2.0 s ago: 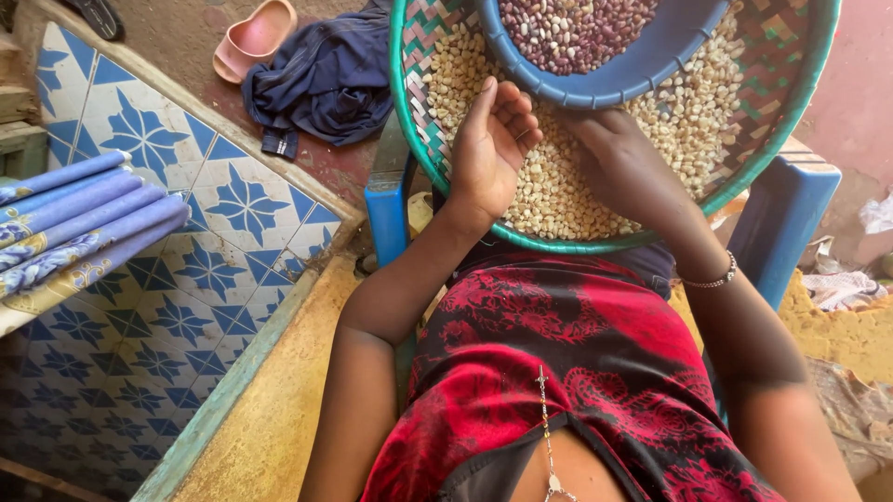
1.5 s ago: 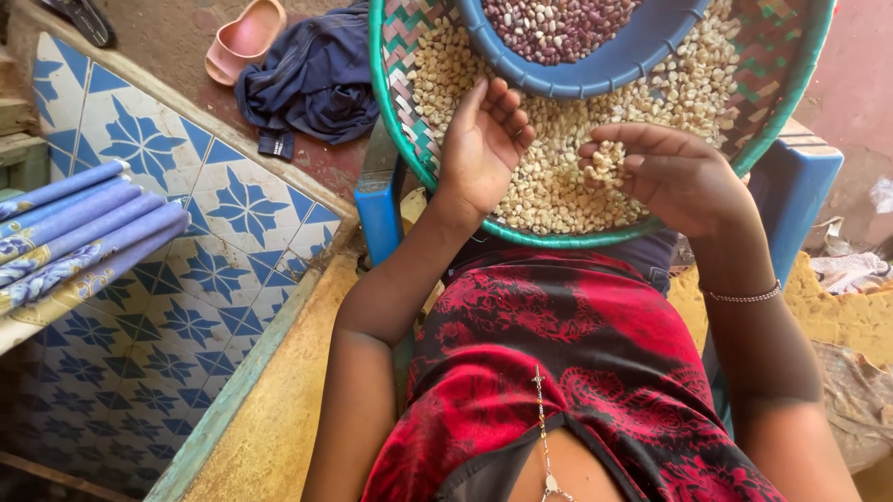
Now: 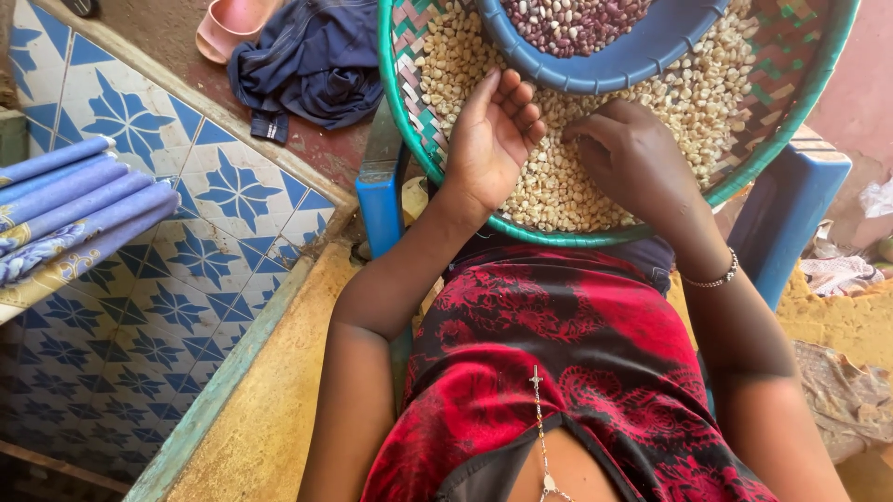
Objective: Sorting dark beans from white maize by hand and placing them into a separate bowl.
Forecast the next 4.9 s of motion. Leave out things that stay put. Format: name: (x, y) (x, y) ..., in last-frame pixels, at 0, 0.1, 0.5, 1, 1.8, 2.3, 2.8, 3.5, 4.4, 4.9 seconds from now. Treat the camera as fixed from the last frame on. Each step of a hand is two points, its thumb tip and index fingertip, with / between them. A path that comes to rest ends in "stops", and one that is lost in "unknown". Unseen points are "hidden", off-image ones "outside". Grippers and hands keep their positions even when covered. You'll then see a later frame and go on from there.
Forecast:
handful of white maize kernels: hidden hidden hidden hidden hidden (620, 159) (645, 164) (679, 145) (666, 151) (670, 148)
left hand: (494, 73)/(513, 78) (494, 73)/(513, 78) (493, 74)/(513, 78) (509, 79)/(533, 89) (491, 72)/(504, 79) stops
right hand: (583, 140)/(567, 135) (580, 141)/(566, 139) (574, 157)/(558, 139) (637, 128)/(628, 129) (570, 175)/(556, 147) (649, 170)/(617, 130) (670, 176)/(650, 159) (678, 157)/(662, 131) (682, 164)/(666, 117) (666, 152)/(684, 105)

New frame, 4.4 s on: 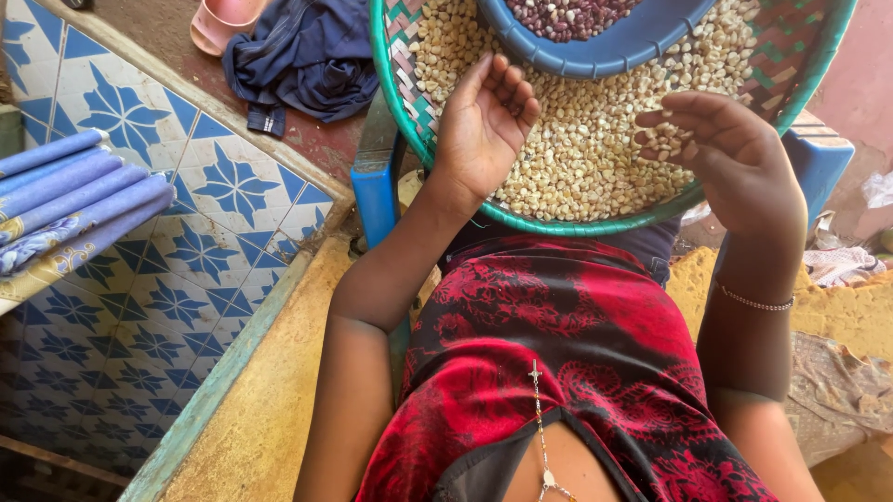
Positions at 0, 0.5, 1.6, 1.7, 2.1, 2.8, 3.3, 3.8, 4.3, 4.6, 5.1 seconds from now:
few dark beans and kernels: hidden hidden hidden hidden (523, 123) (523, 120) (518, 111) (503, 115) (489, 119) stops
left hand: (486, 58)/(501, 63) (486, 58)/(501, 63) (538, 89)/(564, 99) (556, 98)/(584, 110) (510, 72)/(539, 75) (517, 72)/(553, 65) (519, 115)/(540, 57) (529, 118)/(561, 44) (477, 39)/(528, 23) (478, 46)/(527, 32) (479, 46)/(522, 32)
right hand: (682, 152)/(665, 104) (666, 140)/(684, 91) (608, 157)/(621, 157) (591, 166)/(601, 155) (606, 131)/(605, 129) (608, 130)/(614, 121) (686, 113)/(683, 104) (654, 107)/(661, 104) (591, 143)/(574, 127) (538, 199)/(543, 181) (662, 131)/(658, 133)

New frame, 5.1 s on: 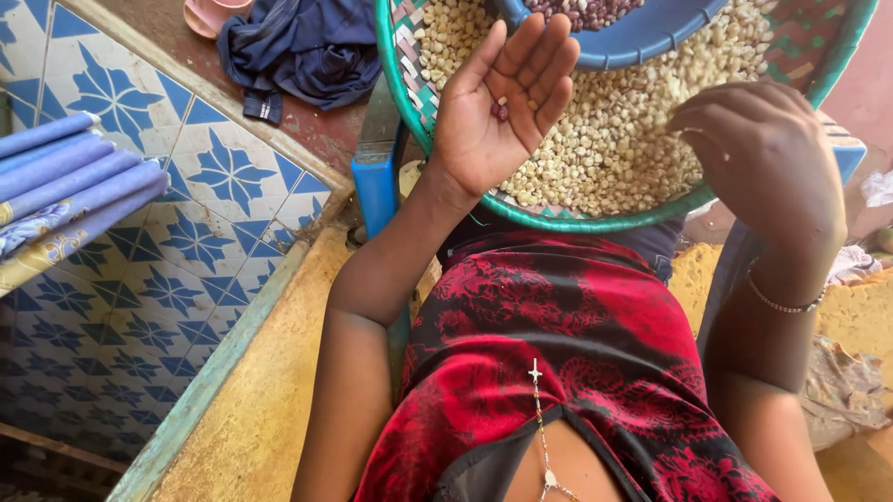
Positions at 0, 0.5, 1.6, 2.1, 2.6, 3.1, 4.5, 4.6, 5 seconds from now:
left hand: (493, 34)/(540, 21) (492, 33)/(537, 22) (493, 33)/(536, 22) (492, 33)/(535, 22) (493, 33)/(535, 22) (514, 39)/(567, 34) (505, 40)/(541, 32) stops
right hand: (678, 128)/(674, 130) (615, 134)/(605, 119) (598, 159)/(601, 158) (598, 169)/(600, 165) (562, 174)/(560, 170) (657, 130)/(639, 106) (709, 129)/(690, 126) (744, 105)/(711, 89) (611, 139)/(621, 86)

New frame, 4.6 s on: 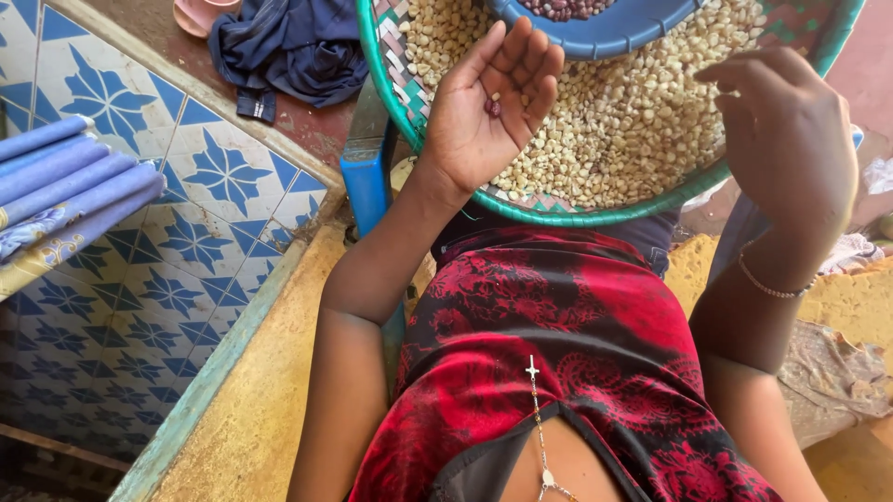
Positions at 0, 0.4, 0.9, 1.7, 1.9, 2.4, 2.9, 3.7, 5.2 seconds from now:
right hand: (738, 96)/(704, 80) (604, 132)/(612, 79) (620, 174)/(596, 173) (617, 140)/(609, 134) (576, 177)/(569, 170) (580, 166)/(580, 164) (678, 124)/(656, 115) (669, 112)/(654, 90) (680, 117)/(673, 82)

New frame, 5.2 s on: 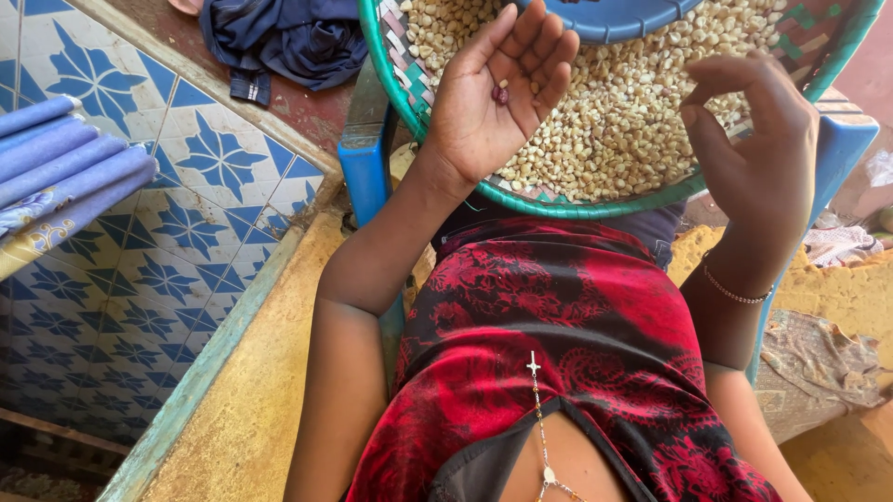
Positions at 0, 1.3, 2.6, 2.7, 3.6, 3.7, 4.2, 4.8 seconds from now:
left hand: (504, 18)/(540, 9) (409, 327)/(395, 356) (400, 398)/(403, 401) (415, 301)/(420, 310) (532, 60)/(549, 51) (529, 62)/(546, 53) (506, 55)/(522, 44) (507, 56)/(521, 48)
right hand: (698, 108)/(693, 71) outside (605, 157)/(600, 118) (587, 176)/(575, 146) (711, 78)/(672, 66) (704, 78)/(670, 62) (670, 110)/(662, 77) (658, 106)/(648, 83)

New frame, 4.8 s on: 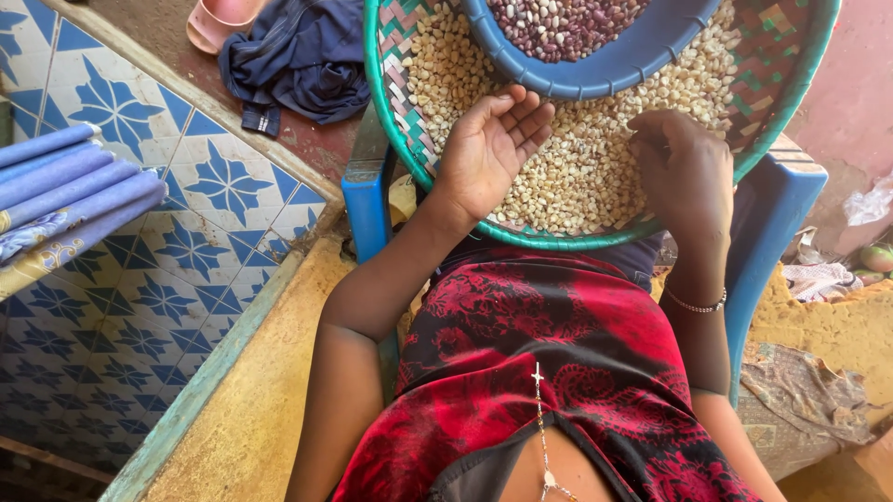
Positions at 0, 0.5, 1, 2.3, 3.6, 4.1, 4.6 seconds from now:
left hand: (506, 102)/(519, 95) (509, 102)/(521, 96) (507, 102)/(520, 96) (553, 122)/(572, 121) (518, 96)/(532, 102) (509, 91)/(522, 94) (527, 103)/(547, 99)
right hand: (644, 149)/(635, 128) (601, 172)/(579, 145) (620, 222)/(590, 217) (582, 153)/(578, 144) (575, 150)/(565, 143) (557, 155)/(554, 154) (614, 140)/(589, 143)

